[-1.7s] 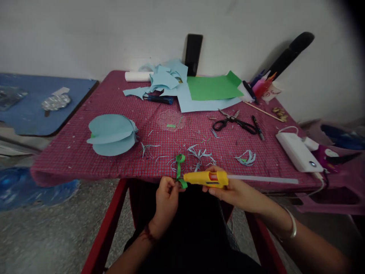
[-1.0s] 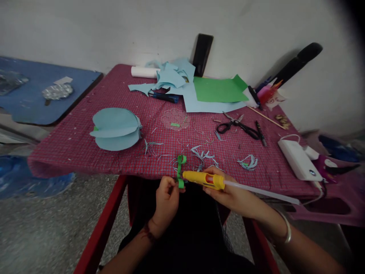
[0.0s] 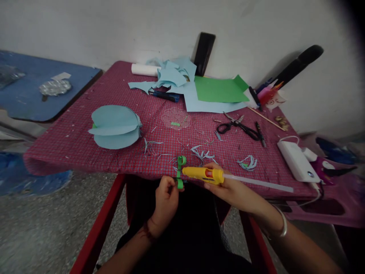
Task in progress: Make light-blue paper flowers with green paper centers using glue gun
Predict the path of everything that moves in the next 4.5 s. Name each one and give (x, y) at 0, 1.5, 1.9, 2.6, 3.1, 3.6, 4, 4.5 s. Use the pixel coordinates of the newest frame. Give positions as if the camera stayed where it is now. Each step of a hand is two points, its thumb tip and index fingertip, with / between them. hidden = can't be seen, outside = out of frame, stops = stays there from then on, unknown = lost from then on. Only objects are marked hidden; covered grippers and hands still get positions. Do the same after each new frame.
yellow hot glue gun: (206, 175) (212, 185) (227, 176) (251, 152) stops
green paper strip: (180, 173) (178, 176) (179, 174) (187, 170) (180, 170) (184, 169) (189, 172) (191, 172)
left hand: (177, 183)/(175, 187) (179, 185)/(172, 168) (179, 183)/(173, 169) (186, 179)/(182, 166) (181, 182)/(169, 168) (183, 184)/(174, 170) (182, 186)/(177, 171) (186, 183)/(179, 174)
right hand: (204, 184)/(198, 175) (210, 195)/(204, 184) (222, 183)/(219, 171) (232, 166)/(232, 158) (182, 182)/(178, 180) (182, 176)/(178, 180) (187, 174)/(185, 176) (192, 176)/(196, 178)

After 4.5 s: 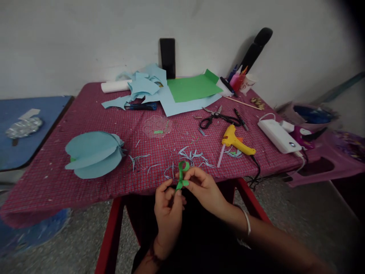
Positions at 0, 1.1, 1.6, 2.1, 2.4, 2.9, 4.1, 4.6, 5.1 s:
yellow hot glue gun: (234, 139) (234, 139) (234, 139) (234, 139) (234, 139) (234, 139) hidden (205, 172) (199, 169)
green paper strip: (182, 177) (186, 184) (171, 194) (170, 190) (188, 169) (179, 185) (176, 199) (176, 188) (175, 187)
left hand: (180, 190)/(172, 182) (185, 197)/(183, 186) (171, 186)/(167, 194) (172, 187)/(168, 192) (193, 201)/(185, 213) (175, 191)/(178, 198) (181, 189)/(179, 197) (180, 187)/(179, 193) (180, 188)/(178, 194)
right hand: (182, 183)/(187, 182) (184, 184)/(187, 173) (188, 208)/(184, 195) (184, 197)/(187, 198) (195, 182)/(197, 183) (191, 197)/(195, 201) unknown

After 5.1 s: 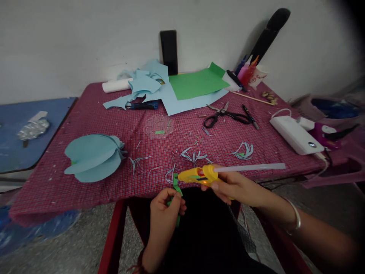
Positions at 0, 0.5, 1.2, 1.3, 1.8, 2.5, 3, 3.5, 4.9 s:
yellow hot glue gun: (202, 175) (201, 176) (203, 177) (202, 174) (217, 165) (229, 145) (226, 139) stops
green paper strip: (177, 192) (178, 192) (178, 192) (178, 192) (178, 193) (181, 212) (183, 216) (186, 202) (175, 116)
left hand: (182, 193)/(180, 199) (183, 193)/(180, 200) (182, 192)/(181, 199) (182, 193)/(180, 199) (183, 193)/(180, 200) (174, 211)/(188, 219) (174, 226)/(192, 227) (180, 221)/(190, 219) (183, 124)/(180, 125)
right hand: (209, 186)/(204, 188) (207, 185)/(203, 187) (208, 185)/(204, 188) (208, 184)/(204, 187) (220, 176)/(211, 165) (220, 168)/(217, 159) (182, 204)/(182, 209) (191, 189)/(193, 193) (223, 136)/(228, 149)

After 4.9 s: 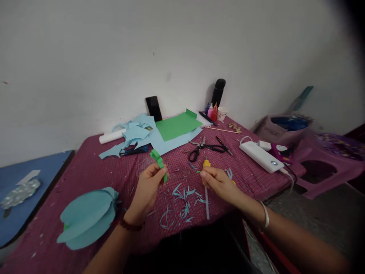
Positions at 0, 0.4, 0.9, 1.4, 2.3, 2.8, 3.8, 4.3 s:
green paper strip: (160, 164) (161, 168) (167, 176) (167, 180) (167, 169) (148, 164) (155, 164) (134, 162)
black-handled scissors: (202, 147) (202, 147) (202, 147) (202, 147) (202, 147) (200, 148) (167, 160) (176, 174)
left hand: (167, 169)/(165, 170) (164, 169)/(165, 175) (170, 179)/(169, 182) (169, 179)/(166, 184) (164, 176)/(163, 178) (152, 166)/(151, 172) (157, 165)/(161, 169) (135, 164)/(135, 170)
right hand: (199, 174)/(207, 183) (182, 170)/(182, 169) (164, 168)/(168, 168) (164, 168)/(170, 171) (171, 165)/(176, 164) (213, 148)/(211, 146) (172, 165)/(166, 156) (176, 187)/(164, 171)

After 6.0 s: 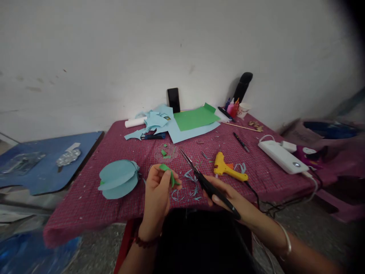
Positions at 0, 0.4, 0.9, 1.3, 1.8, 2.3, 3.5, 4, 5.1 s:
yellow hot glue gun: (225, 167) (225, 167) (225, 167) (224, 165) (238, 213) (227, 208) (232, 229) (230, 226) (227, 231)
green paper strip: (168, 173) (175, 186) (163, 182) (170, 188) (169, 197) (168, 200) (168, 201) (167, 201) (171, 199)
black-handled scissors: (205, 183) (216, 210) (193, 204) (189, 193) stops
left hand: (172, 169)/(167, 171) (175, 184)/(170, 190) (166, 183)/(164, 188) (173, 189)/(170, 189) (174, 197)/(169, 195) (173, 200)/(170, 204) (171, 202)/(167, 206) (170, 201)/(166, 206) (173, 200)/(169, 203)
right hand: (210, 200)/(198, 180) (200, 201)/(193, 182) (199, 191)/(192, 177) (229, 171)/(225, 166) (252, 234)/(221, 233) (240, 228)/(216, 226) (242, 268)/(225, 236) (238, 264)/(226, 235) (233, 267)/(224, 237)

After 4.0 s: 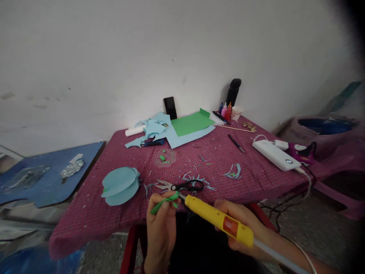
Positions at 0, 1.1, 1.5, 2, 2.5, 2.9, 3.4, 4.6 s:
yellow hot glue gun: (222, 221) (220, 225) (215, 227) (220, 220) (223, 165) (226, 167) stops
green paper strip: (165, 202) (169, 200) (170, 201) (168, 199) (172, 197) (183, 195) (183, 195) (160, 190)
left hand: (168, 201)/(164, 207) (170, 200)/(167, 204) (172, 202)/(170, 206) (170, 201)/(167, 204) (173, 198)/(168, 200) (183, 196)/(181, 196) (185, 197)/(184, 198) (168, 194)/(165, 198)
right hand: (228, 252)/(220, 231) (224, 255)/(219, 232) (219, 256)/(213, 233) (222, 246)/(215, 225) (227, 169)/(223, 162) (184, 203)/(187, 192) (185, 196)/(187, 192) (192, 200)/(184, 187)

